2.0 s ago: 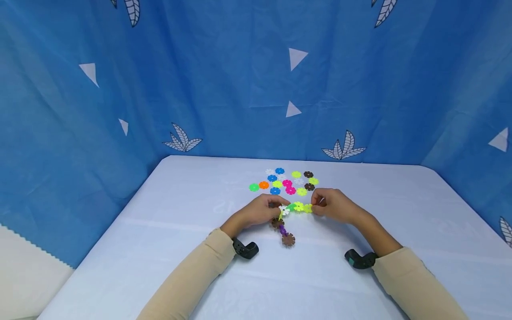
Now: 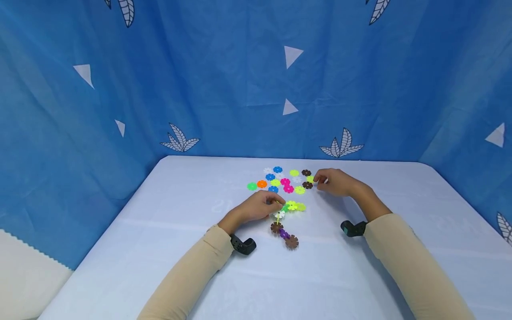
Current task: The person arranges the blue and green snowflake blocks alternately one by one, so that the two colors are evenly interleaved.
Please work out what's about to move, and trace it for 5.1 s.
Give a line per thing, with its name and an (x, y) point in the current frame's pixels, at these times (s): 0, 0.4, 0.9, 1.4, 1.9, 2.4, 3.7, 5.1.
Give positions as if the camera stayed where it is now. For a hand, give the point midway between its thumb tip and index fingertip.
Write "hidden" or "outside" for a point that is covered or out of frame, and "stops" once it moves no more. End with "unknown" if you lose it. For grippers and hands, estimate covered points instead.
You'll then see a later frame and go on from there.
yellow snowflake block: (302, 207) (297, 207) (292, 206) stops
yellow snowflake block: (310, 179) (311, 180) (317, 188) (310, 202) (301, 207) (299, 207) stops
brown snowflake block: (307, 185) (307, 185) (307, 185) (307, 185) (307, 185) (307, 185) (307, 185) (311, 201)
right hand: (315, 187) (313, 181) (322, 190) (312, 200) (305, 208) (303, 207) (307, 198) (316, 201)

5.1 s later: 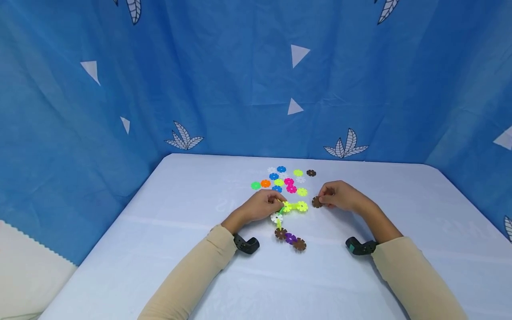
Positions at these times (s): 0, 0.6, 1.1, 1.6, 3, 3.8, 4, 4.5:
yellow snowflake block: (302, 206) (299, 205) (294, 204) (292, 204) stops
brown snowflake block: (317, 202) (309, 207) (303, 207) stops
right hand: (321, 201) (312, 207) (306, 207) (304, 205) (300, 210) (305, 204) (308, 195) (304, 196)

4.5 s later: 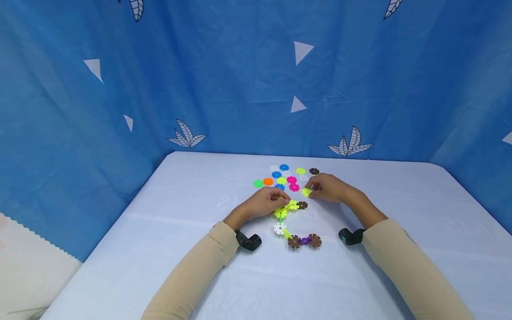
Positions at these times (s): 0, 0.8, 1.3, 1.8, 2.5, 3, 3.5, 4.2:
yellow snowflake block: (307, 192) (310, 203) (310, 204) (309, 206) stops
right hand: (307, 195) (311, 201) (311, 203) (310, 205) stops

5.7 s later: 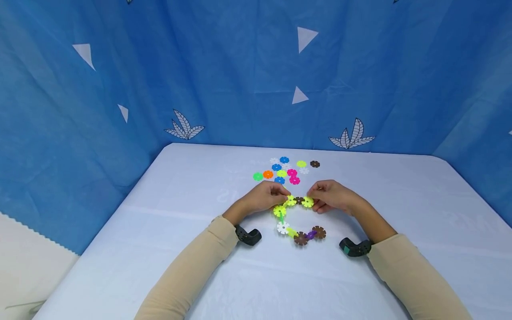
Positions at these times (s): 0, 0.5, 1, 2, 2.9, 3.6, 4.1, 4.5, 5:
brown snowflake block: (315, 164) (315, 164) (315, 164) (320, 167) (322, 193) (313, 202) (309, 201) stops
right hand: (308, 198) (308, 198) (309, 196) (320, 168) (326, 194) (318, 206) (313, 206) stops

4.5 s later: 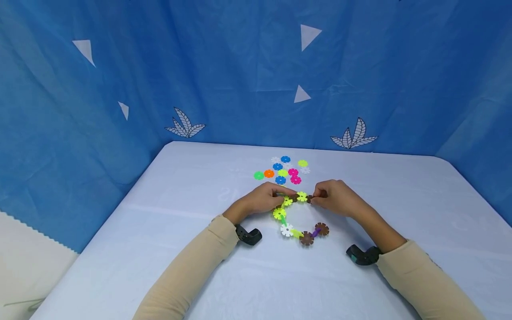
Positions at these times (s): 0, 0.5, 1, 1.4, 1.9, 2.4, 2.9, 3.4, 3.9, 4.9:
yellow snowflake block: (287, 202) (287, 202) (287, 202) (286, 205) (286, 204) (286, 204) (285, 206) (282, 207) (279, 211) (275, 214)
brown snowflake block: (294, 197) (294, 197) (293, 198) (293, 199) (293, 199) (293, 199) (291, 201) (289, 202) (284, 204) (281, 207)
yellow snowflake block: (302, 196) (302, 196) (302, 196) (300, 197) (300, 197) (299, 196) (298, 198) (295, 199) (292, 201) (289, 203)
brown snowflake block: (310, 198) (310, 199) (309, 198) (309, 199) (310, 198) (309, 198) (307, 200) (305, 200) (301, 202) (297, 204)
white snowflake block: (306, 170) (306, 170) (306, 170) (306, 170) (306, 170) (311, 175) (315, 181) (318, 186) (318, 190) (306, 204)
right hand: (314, 205) (313, 205) (310, 203) (313, 198) (309, 175) (312, 180) (315, 184) (318, 189) (318, 191) (308, 202)

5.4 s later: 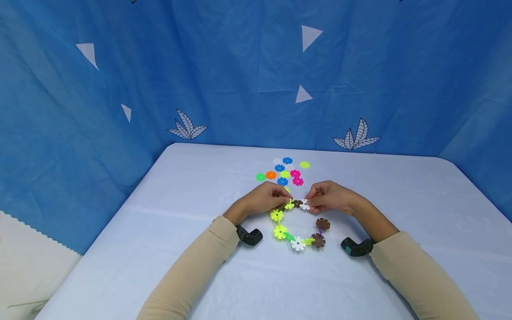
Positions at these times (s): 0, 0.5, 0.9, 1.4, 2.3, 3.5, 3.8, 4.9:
multicolored snowflake block chain: (280, 231) (281, 233) (280, 235) (280, 238) (280, 238) (283, 239) (285, 242) (286, 245)
yellow snowflake block: (277, 215) (277, 217) (274, 219) (274, 221) (273, 221) (276, 222) (277, 225) (276, 229)
brown snowflake block: (282, 208) (281, 209) (278, 210) (278, 212) (277, 213) (279, 214) (280, 216) (278, 221)
yellow snowflake block: (289, 204) (289, 205) (286, 206) (284, 209) (283, 210) (284, 209) (283, 211) (280, 213)
white snowflake block: (305, 204) (303, 204) (302, 204) (300, 206) (298, 204) stops
pink snowflake block: (298, 181) (298, 181) (298, 181) (298, 181) (308, 192) (305, 203) stops
right hand: (308, 204) (306, 203) (309, 194) (302, 182) (310, 192) (309, 207) (307, 208) (300, 176)

